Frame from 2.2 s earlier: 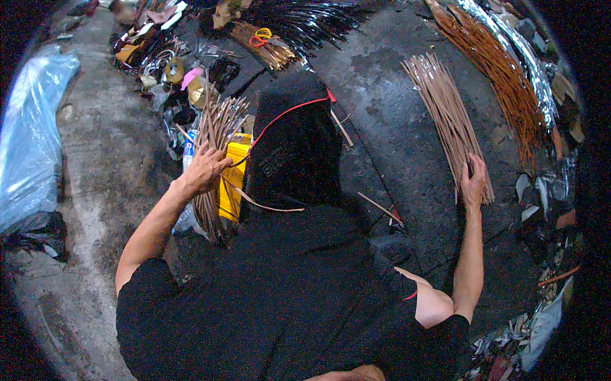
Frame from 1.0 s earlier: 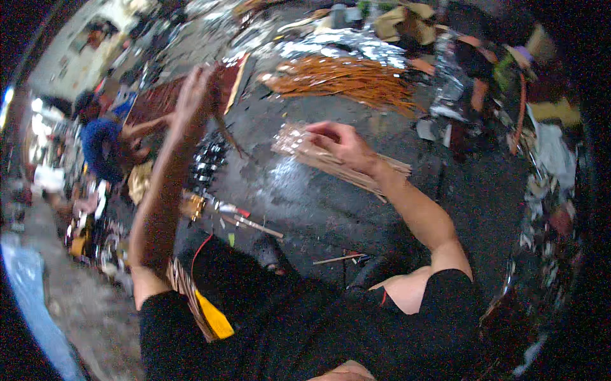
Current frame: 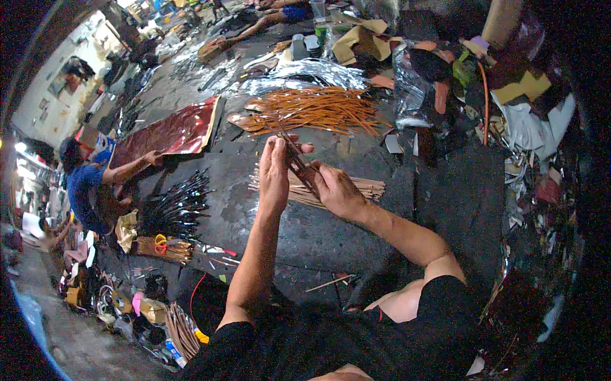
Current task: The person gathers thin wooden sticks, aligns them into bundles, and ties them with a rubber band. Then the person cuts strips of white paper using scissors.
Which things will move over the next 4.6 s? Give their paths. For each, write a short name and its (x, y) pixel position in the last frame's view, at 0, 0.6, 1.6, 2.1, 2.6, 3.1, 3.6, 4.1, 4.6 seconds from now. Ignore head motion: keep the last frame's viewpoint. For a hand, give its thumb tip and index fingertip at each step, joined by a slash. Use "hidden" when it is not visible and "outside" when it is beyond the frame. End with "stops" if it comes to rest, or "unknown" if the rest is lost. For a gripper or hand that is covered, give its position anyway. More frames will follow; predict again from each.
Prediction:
bunch of tan sticks: (182, 331) (182, 331) (182, 331) (182, 331) (182, 331) (182, 331) (182, 331) (182, 331) (193, 350)
small handful of tan sticks: (300, 167) (282, 163) (312, 161) (321, 170) (311, 172) (294, 165) hidden hidden hidden
left hand: (280, 141)/(294, 138) (248, 130)/(263, 126) (311, 156)/(316, 154) (315, 162)/(326, 168) (308, 162)/(318, 155) (204, 132)/(214, 131) (220, 168)/(220, 172) (156, 281)/(151, 270) (215, 366)/(184, 359)
right hand: (314, 175)/(311, 167) (316, 200)/(314, 190) (320, 160)/(323, 147) (331, 153)/(333, 149) (317, 173)/(310, 147) (341, 189)/(343, 185) (362, 190)/(362, 181) (352, 192)/(349, 183) (357, 175)/(355, 166)

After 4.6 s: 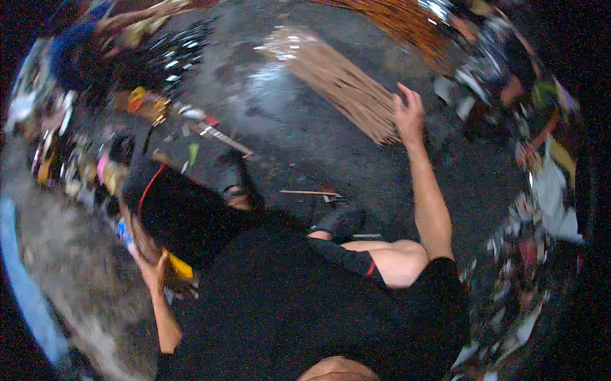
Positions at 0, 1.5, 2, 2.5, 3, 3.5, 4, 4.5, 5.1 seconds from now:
large bundle of tan sticks: (336, 81) (336, 81) (336, 81) (336, 81) (336, 81) (336, 81) (335, 80) (322, 80) (334, 90)
bunch of tan sticks: (143, 240) (248, 21) (295, 100) (322, 137) (323, 129) (326, 78) hidden hidden hidden
left hand: (164, 256)/(134, 246) (196, 54)/(212, 24) (311, 120)/(335, 103) (296, 128)/(321, 147) (286, 77)/(297, 77) (301, 82)/(308, 96) (317, 90)/(321, 95) (315, 84)/(326, 86) (249, 87)/(249, 93)
right hand: (398, 97)/(401, 86) (348, 143)/(392, 66) (332, 154)/(333, 117) (335, 161)/(333, 151) (336, 169)/(330, 149) (345, 106)/(360, 75) (337, 93)/(351, 81) (332, 90)/(347, 83) (366, 93)/(371, 95)

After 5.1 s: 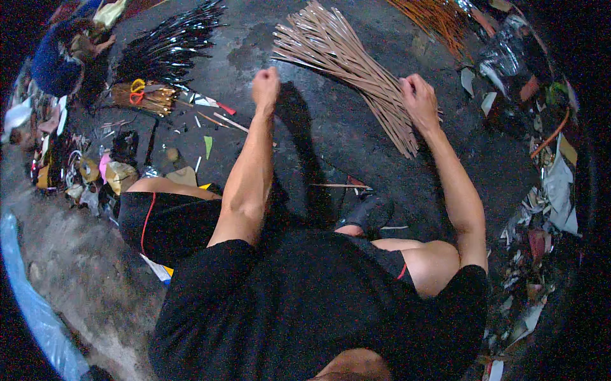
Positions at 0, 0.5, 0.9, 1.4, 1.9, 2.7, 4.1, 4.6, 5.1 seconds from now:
large bundle of tan sticks: (358, 71) (358, 71) (358, 71) (358, 71) (358, 71) (358, 71) (358, 71) (368, 81) (371, 82)
white and brown tying strip: hidden hidden hidden hidden hidden hidden (398, 161) (401, 165) (412, 172)
thin orange-brown strip: hidden hidden (229, 116) (358, 70) (426, 121) hidden (435, 175) stops
left hand: (270, 70)/(268, 77) (215, 112)/(210, 120) (211, 92)/(208, 101) (351, 51)/(346, 59) (421, 108)/(422, 109) (432, 145)/(429, 138) (363, 125)/(357, 125) (372, 68)/(377, 50) (375, 66)/(373, 63)
right hand: (402, 81)/(407, 83) (408, 102)/(410, 99) (407, 107)/(409, 103) (385, 83)/(375, 82) (431, 140)/(434, 127) (427, 230)/(425, 226) (422, 191)/(419, 192) (416, 169)/(420, 165) (354, 95)/(342, 96)

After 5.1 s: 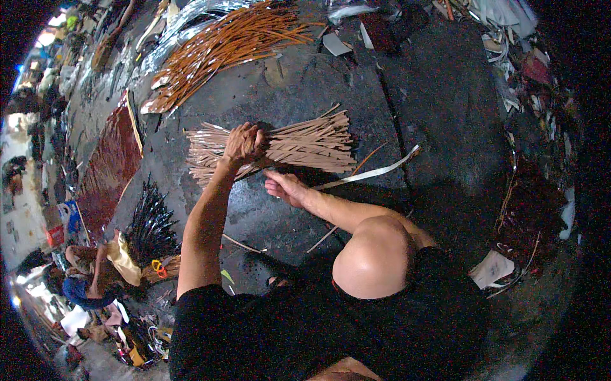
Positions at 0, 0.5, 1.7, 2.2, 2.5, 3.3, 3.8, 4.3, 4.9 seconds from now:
large bundle of tan sticks: (269, 148) (270, 163) (341, 176) stops
white and brown tying strip: (363, 176) (363, 176) (363, 176) (372, 174) (375, 183) (331, 184) (336, 176) (336, 184) (343, 182)
left hand: (259, 135)/(258, 133) (266, 161)/(258, 162) (326, 169)/(327, 172) (316, 182)/(312, 175) (310, 186)/(309, 178) (327, 176)/(328, 178) (330, 172)/(323, 171) (335, 183)/(335, 176) (338, 189)/(337, 175)
right hand: (268, 172)/(266, 177) (271, 165)/(267, 166) (339, 156)/(334, 157) (377, 172)/(375, 164) (390, 179)/(395, 175) (338, 199)/(337, 183) (346, 184)/(343, 179) (345, 171)/(343, 168) (342, 168)/(346, 164)

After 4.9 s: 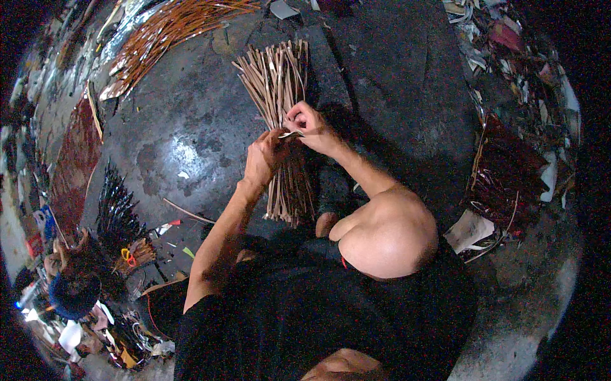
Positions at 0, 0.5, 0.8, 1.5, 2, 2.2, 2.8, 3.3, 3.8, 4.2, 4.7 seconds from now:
large bundle of tan sticks: (286, 131) (286, 131) (286, 131) (286, 131) (286, 131) (266, 131) (259, 128) (255, 141) stops
white and brown tying strip: (286, 134) (282, 135) (279, 142) (272, 142) (274, 145) (265, 131) (246, 133) (248, 145) (248, 145) (251, 142) (254, 143)
left hand: (285, 145)/(283, 131) (279, 135)/(281, 138) (274, 133)/(278, 135) (255, 131)/(263, 135) (256, 126)/(261, 132) (264, 100)/(263, 101) (233, 119)/(230, 120) (239, 156)/(237, 155) (250, 152)/(242, 144) (250, 151)/(246, 144) (249, 145)/(255, 149)
right hand: (287, 124)/(292, 119) (293, 149)/(298, 143) (286, 150)/(291, 141) (290, 148)/(296, 148) (297, 156)/(300, 160) (271, 161)/(277, 162) (255, 146)/(258, 145) (269, 153)/(264, 149) (245, 136)/(245, 133) (247, 134)/(249, 131) (261, 151)/(259, 141)

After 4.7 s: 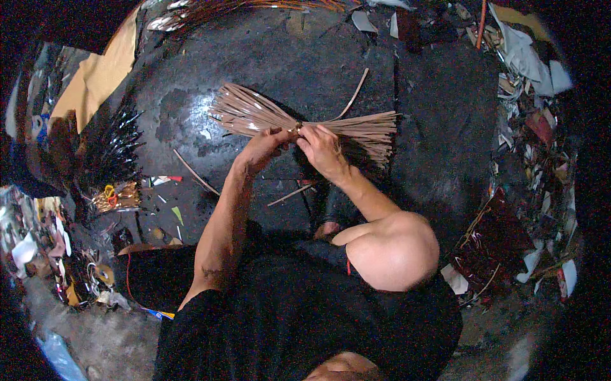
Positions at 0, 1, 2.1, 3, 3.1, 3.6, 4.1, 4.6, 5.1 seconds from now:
large bundle of tan sticks: (304, 130) (304, 130) (244, 118) outside stops
white and brown tying strip: (296, 130) (296, 132) (226, 120) hidden hidden hidden hidden hidden hidden
left hand: (291, 131)/(294, 137) (258, 128)/(265, 150) (188, 96)/(212, 84) (264, 100)/(264, 96) (277, 95)/(280, 91) (509, 365)/(496, 328) (428, 151)/(423, 140) (253, 147)/(247, 134) (252, 141)/(249, 122)
right hand: (300, 141)/(302, 131) (314, 134)/(318, 105) (290, 165)/(288, 112) (419, 179)/(429, 178) (414, 201)/(421, 201) (394, 234)/(397, 231) (396, 283)/(392, 279) (405, 276)/(396, 274) (396, 269)/(386, 264)

